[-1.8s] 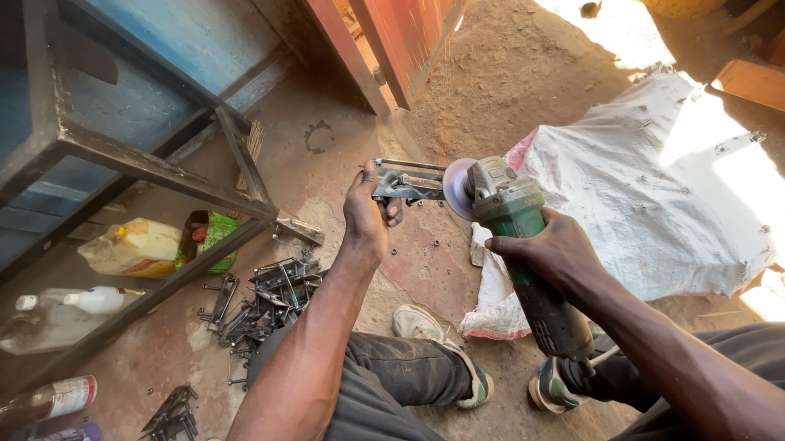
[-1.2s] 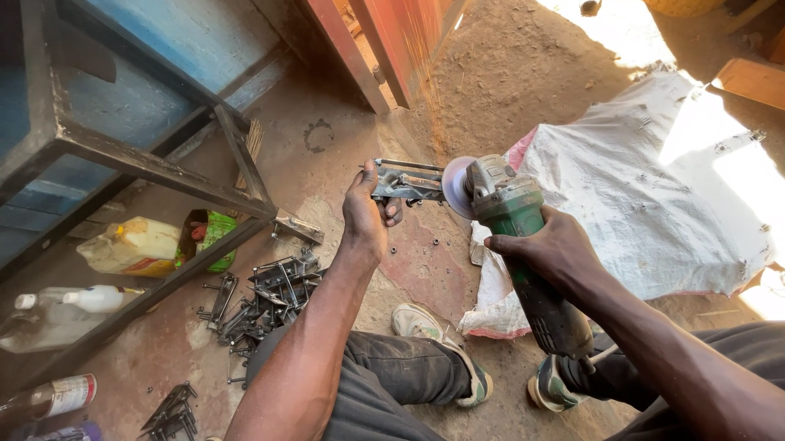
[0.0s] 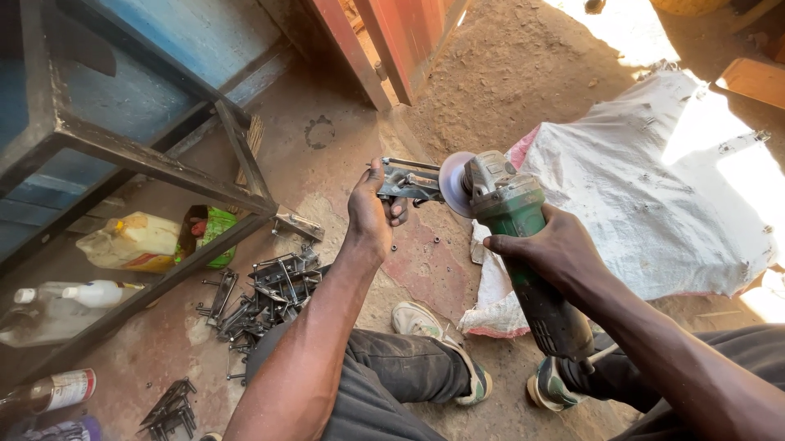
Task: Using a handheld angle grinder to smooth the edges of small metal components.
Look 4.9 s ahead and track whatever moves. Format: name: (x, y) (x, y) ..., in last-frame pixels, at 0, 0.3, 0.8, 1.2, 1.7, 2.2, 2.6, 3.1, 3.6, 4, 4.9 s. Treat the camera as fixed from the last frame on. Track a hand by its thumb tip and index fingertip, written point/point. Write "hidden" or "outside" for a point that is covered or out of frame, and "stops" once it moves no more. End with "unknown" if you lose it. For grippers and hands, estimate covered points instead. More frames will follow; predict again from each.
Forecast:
green angle grinder: (522, 245) (519, 248) (534, 241) (537, 239) (536, 239) (537, 239) (543, 234) (539, 230) (539, 234) (541, 233) (551, 229)
metal bracket with bolts: (411, 183) (411, 185) (419, 180) (417, 180) (419, 182) (421, 182) (417, 174) (420, 181) (419, 186) (414, 184) (405, 231)
left hand: (378, 160)/(391, 174) (388, 163)/(397, 179) (379, 158)/(389, 173) (370, 163)/(382, 172) (378, 159)/(386, 174) (380, 160)/(391, 174) (412, 182)/(408, 177) (408, 194)/(414, 184) (426, 201)/(416, 185) (409, 193)/(410, 175) (388, 173)/(369, 172)
right hand: (485, 242)/(513, 233) (481, 247)/(509, 236) (494, 230)/(528, 223) (495, 229)/(537, 218) (494, 231)/(537, 216) (494, 231)/(538, 216) (501, 228)/(543, 217) (506, 222)/(535, 212) (505, 226)/(532, 215) (508, 225)/(535, 217) (513, 220)/(542, 215)

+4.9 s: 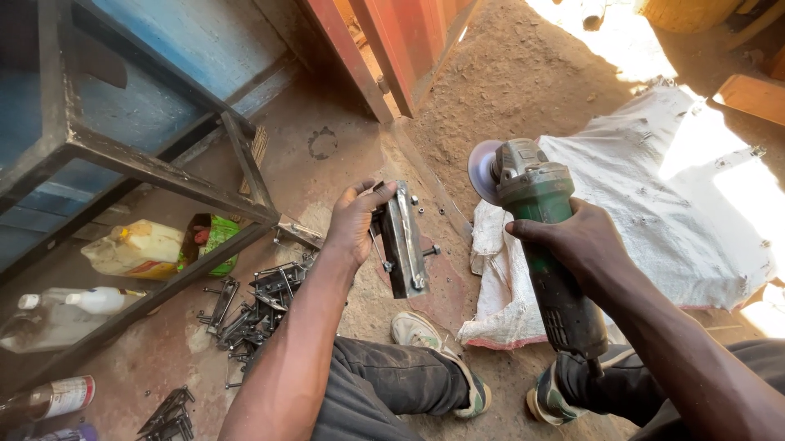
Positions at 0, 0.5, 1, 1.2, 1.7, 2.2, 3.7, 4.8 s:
green angle grinder: (545, 240) (550, 236) (548, 236) (549, 234) (546, 227) (536, 231) (534, 229) (529, 228)
metal bracket with bolts: (402, 241) (429, 264) (428, 247) (430, 249) (433, 245) (434, 245) (437, 251) (436, 258)
left hand: (386, 185)/(368, 183) (443, 244)/(430, 230) (439, 244)/(429, 222) (441, 241)/(429, 221) (457, 244)/(445, 227) (458, 242)/(447, 227) (457, 252)/(452, 232) (453, 254)/(451, 237)
right hand: (507, 231)/(536, 226) (509, 226)/(538, 223) (510, 228)/(539, 222) (509, 229)/(539, 222) (509, 228)/(548, 211) (498, 236)/(542, 211) (497, 243)/(539, 208) (493, 245)/(531, 207)

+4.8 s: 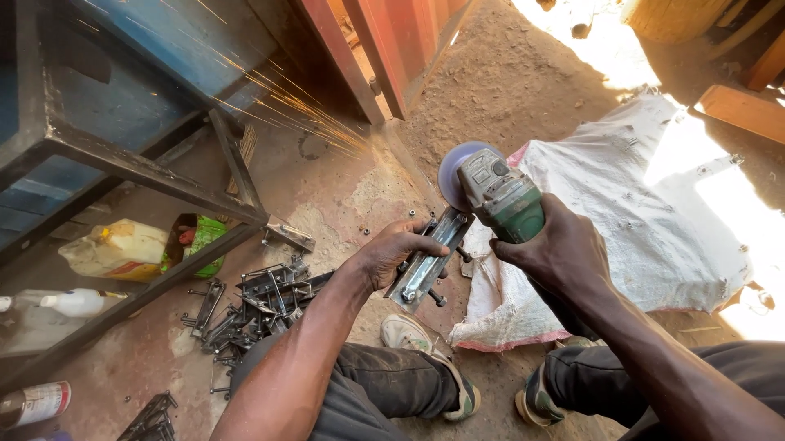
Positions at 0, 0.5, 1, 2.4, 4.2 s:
metal bracket with bolts: (429, 260) (426, 254) (423, 245) (424, 227) hidden
left hand: (447, 256)/(444, 239) (444, 252)/(441, 237) (446, 247)/(439, 230) (424, 215)/(404, 190) (502, 240)/(518, 247)
right hand: (487, 248)/(524, 210) (486, 248)/(526, 211) (489, 246)/(530, 216) (498, 241)/(538, 219) unknown

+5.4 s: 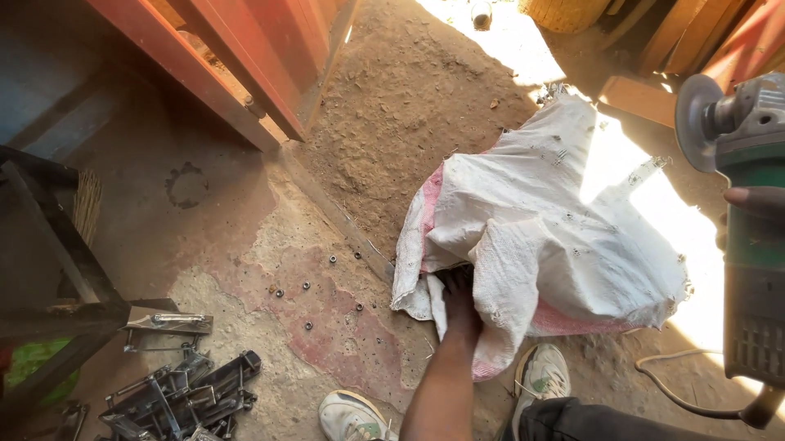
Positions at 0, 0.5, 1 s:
green angle grinder: hidden (728, 245) (698, 251)
white woven sack: (542, 233) (536, 236) (515, 246)
left hand: (477, 304)/(470, 272) (461, 276)/(462, 277) (446, 282)/(442, 281)

